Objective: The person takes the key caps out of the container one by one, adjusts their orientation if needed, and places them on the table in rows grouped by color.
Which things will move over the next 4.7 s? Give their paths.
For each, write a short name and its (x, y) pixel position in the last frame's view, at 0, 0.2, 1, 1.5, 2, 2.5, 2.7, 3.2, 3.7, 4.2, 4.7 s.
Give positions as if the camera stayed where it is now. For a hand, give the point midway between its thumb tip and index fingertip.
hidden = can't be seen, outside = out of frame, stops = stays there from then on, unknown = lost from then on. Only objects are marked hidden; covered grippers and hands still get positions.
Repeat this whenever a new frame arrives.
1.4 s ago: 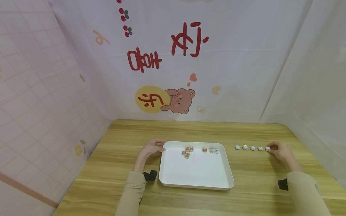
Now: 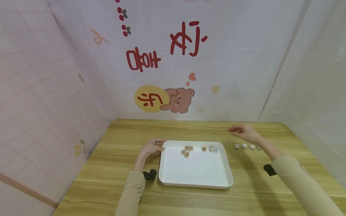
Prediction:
white keycap: (215, 150) (215, 150) hidden hidden hidden hidden (219, 141) (232, 134) (258, 135) (276, 147) (276, 148)
right hand: (230, 133) (222, 138) (214, 151) (215, 151) (215, 151) (214, 148) (216, 142) (232, 134) (261, 134) (277, 147) (278, 148)

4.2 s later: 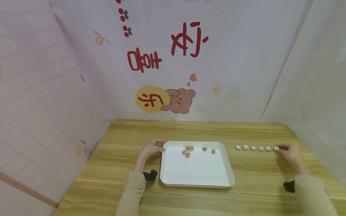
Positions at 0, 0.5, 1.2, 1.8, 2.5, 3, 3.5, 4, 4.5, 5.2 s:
right hand: (278, 149) (279, 149) (273, 137) (229, 125) (191, 143) (184, 152) (183, 154) (183, 155) (185, 155) (197, 139)

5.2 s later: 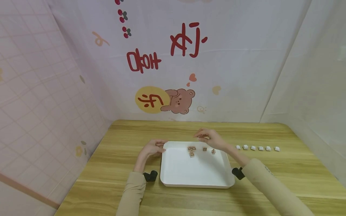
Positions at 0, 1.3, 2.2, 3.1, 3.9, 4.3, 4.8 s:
tan keycap: (192, 154) (192, 154) (192, 154) (192, 154) (191, 156) (191, 156) (196, 146)
right hand: (197, 139) (241, 154) (241, 153) (200, 141) (191, 157) (190, 158) (195, 148)

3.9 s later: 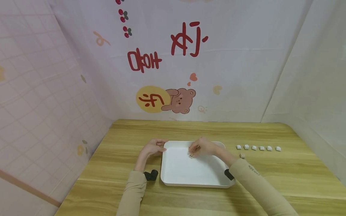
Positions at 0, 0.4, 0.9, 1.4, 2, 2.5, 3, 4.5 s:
tan keycap: (191, 155) (191, 156) (196, 146) (215, 137) (237, 145) (251, 151) (248, 155) hidden
right hand: (192, 156) (191, 157) (196, 147) (214, 139) (238, 146) (252, 152) (251, 157) (202, 141)

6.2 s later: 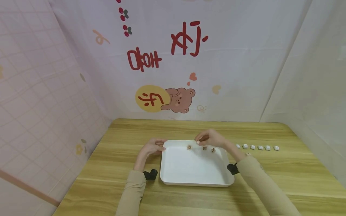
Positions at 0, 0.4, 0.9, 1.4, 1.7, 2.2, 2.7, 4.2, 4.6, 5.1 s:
tan keycap: (198, 143) (207, 138) (219, 136) (235, 135) (246, 137) (256, 145) (255, 154) stops
right hand: (198, 144) (206, 138) (219, 136) (236, 136) (247, 138) (258, 146) (257, 155) (253, 140) (233, 131) (200, 138)

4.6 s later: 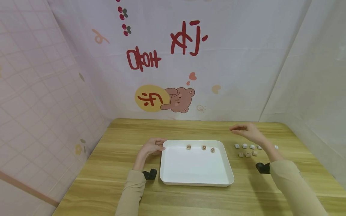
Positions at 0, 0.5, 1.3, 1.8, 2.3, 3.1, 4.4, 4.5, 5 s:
tan keycap: (189, 147) (189, 147) (191, 148) (192, 150) (191, 150) (210, 137) (262, 144) (263, 147) (262, 155)
right hand: (233, 131) (199, 138) (190, 151) (192, 153) (191, 151) (209, 140) (263, 146) (265, 148) (263, 155)

